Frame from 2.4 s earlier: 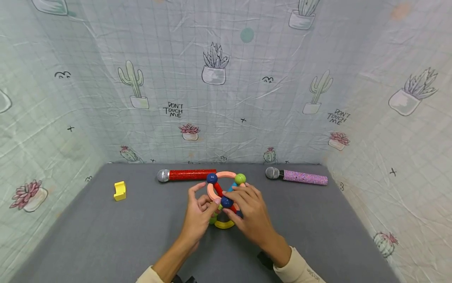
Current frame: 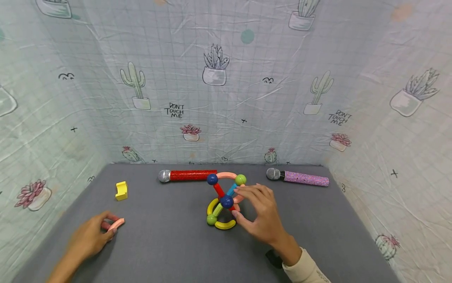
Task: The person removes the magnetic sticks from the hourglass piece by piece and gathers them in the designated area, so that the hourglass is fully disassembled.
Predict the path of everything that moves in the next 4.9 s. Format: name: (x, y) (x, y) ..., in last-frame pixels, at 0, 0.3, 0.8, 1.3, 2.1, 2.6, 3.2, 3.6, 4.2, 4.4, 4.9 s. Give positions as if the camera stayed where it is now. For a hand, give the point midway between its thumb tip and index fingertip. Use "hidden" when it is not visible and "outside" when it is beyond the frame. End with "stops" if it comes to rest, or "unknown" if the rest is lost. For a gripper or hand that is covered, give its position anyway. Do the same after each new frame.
dark blue magnetic ball: (227, 202) (227, 202) (227, 202) (227, 202) (226, 202) (225, 200) (201, 199) (178, 196) (168, 189) stops
left hand: (116, 225) (117, 221) (172, 206) (227, 206) (230, 203) (229, 199) (205, 200) (181, 197) (168, 190) stops

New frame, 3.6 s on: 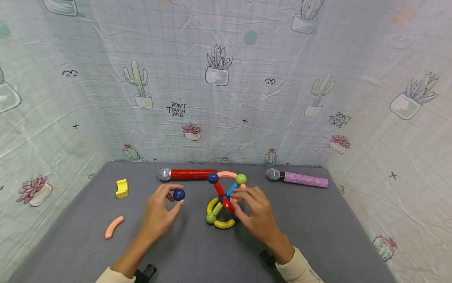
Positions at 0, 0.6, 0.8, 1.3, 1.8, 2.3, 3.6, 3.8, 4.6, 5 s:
dark blue magnetic ball: (179, 194) (169, 188) (170, 187) (169, 190) stops
short red magnetic stick: (227, 204) (227, 204) (227, 204) (228, 204) (228, 204) (228, 203) (228, 204) (233, 204) (291, 209) (313, 216)
left hand: (182, 196) (169, 188) (171, 188) (170, 190) (172, 188) (203, 177) (219, 183) stops
right hand: (231, 201) (231, 202) (231, 202) (231, 202) (231, 203) (230, 204) (225, 205) (229, 204) (288, 204) (309, 211)

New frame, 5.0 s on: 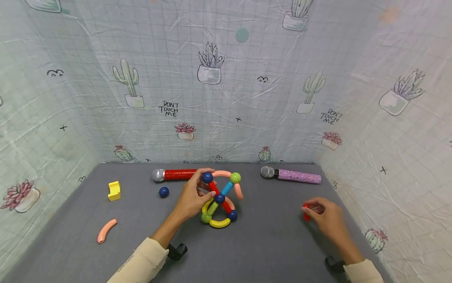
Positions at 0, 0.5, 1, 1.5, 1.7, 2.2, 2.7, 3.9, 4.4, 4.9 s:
short red magnetic stick: (307, 212) (316, 223) stops
curved pink magnetic stick: (239, 191) (239, 191) (239, 191) (239, 191) (239, 191) (239, 191) (239, 191) (225, 206) (173, 215) (121, 234)
left hand: (214, 183) (214, 183) (214, 183) (214, 183) (215, 182) (213, 181) (226, 191) (227, 204) (175, 214) (125, 233)
right hand: (302, 207) (309, 217) (285, 191) (245, 169) (234, 167) (226, 165) stops

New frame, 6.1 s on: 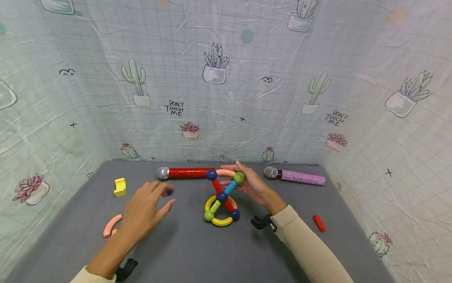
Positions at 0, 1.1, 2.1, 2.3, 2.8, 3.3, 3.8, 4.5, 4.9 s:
dark blue magnetic ball: (212, 175) (211, 175) (210, 179) (210, 178) (203, 171) (169, 175) (154, 187) stops
left hand: (172, 198) (213, 178) (211, 180) (212, 180) (207, 174) (169, 177) (154, 190) (162, 183) (191, 184)

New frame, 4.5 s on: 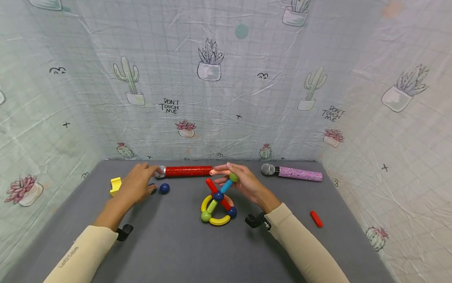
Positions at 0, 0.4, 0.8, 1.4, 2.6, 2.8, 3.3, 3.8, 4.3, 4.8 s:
curved pink magnetic stick: (220, 172) (220, 172) (220, 172) (219, 171) (184, 173) (173, 183) (142, 219) (125, 244) (119, 247) (119, 247)
green magnetic ball: (234, 178) (234, 178) (234, 178) (233, 177) (234, 174) (233, 174) (233, 174) (233, 174) (230, 173) (225, 172)
left hand: (158, 182) (187, 182) (208, 185) (214, 172) (180, 171) (169, 179) (140, 211) (124, 236) (131, 227) (181, 193)
right hand: (218, 168) (218, 167) (219, 166) (218, 166) (225, 173) (225, 173) (225, 172) (225, 173) (223, 172) (218, 170)

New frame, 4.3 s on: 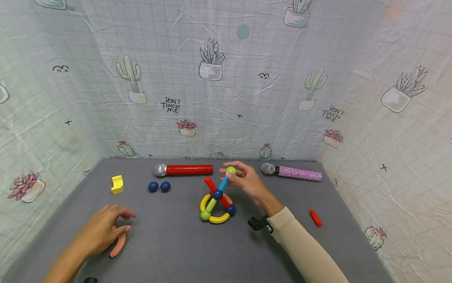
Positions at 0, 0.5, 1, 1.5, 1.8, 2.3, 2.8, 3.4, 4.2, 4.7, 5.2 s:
green magnetic ball: (231, 171) (226, 170) (224, 170) (223, 171) (221, 168) (191, 165) (185, 180) stops
light blue magnetic stick: (224, 184) (222, 184) (221, 183) (219, 185) (219, 183) (220, 183) (221, 183) (220, 182) (220, 182) (222, 181) (244, 182)
left hand: (132, 225) (182, 191) (214, 172) (222, 173) (220, 170) (192, 167) (184, 181) (185, 181) (215, 190) stops
right hand: (224, 171) (219, 169) (222, 173) (220, 178) (220, 178) (220, 178) (221, 178) (221, 180) (219, 182) (220, 182) (242, 183)

